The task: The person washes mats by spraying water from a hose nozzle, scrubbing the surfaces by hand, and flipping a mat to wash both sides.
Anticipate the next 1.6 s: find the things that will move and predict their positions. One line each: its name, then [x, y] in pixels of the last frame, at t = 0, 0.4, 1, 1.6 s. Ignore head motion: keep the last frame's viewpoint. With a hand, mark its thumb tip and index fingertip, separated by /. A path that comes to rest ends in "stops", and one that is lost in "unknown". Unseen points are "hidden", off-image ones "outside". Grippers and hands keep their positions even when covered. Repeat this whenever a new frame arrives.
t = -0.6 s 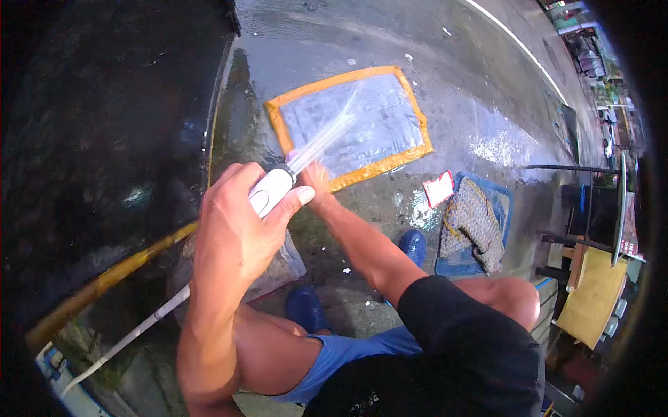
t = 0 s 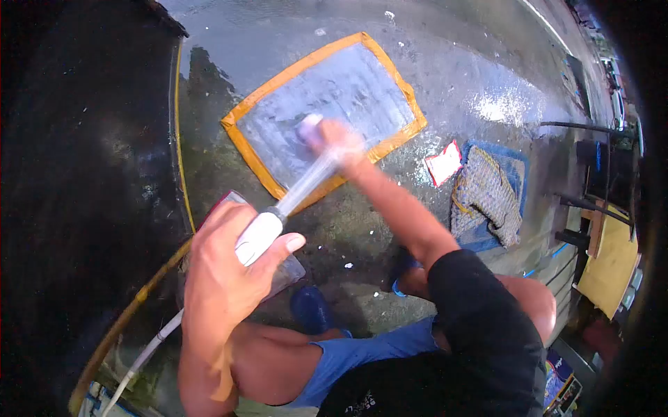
white hose spray nozzle: [259, 237] [268, 209] [254, 220] [246, 216]
small purple scrub brush: [311, 128] [300, 142] [412, 98] [340, 135]
left hand: [289, 243]/[262, 226] [298, 214]/[271, 202] [283, 223]/[258, 210] [276, 217]/[252, 209]
right hand: [311, 143]/[322, 130] [302, 148]/[312, 145] [399, 99]/[405, 111] [335, 147]/[345, 149]

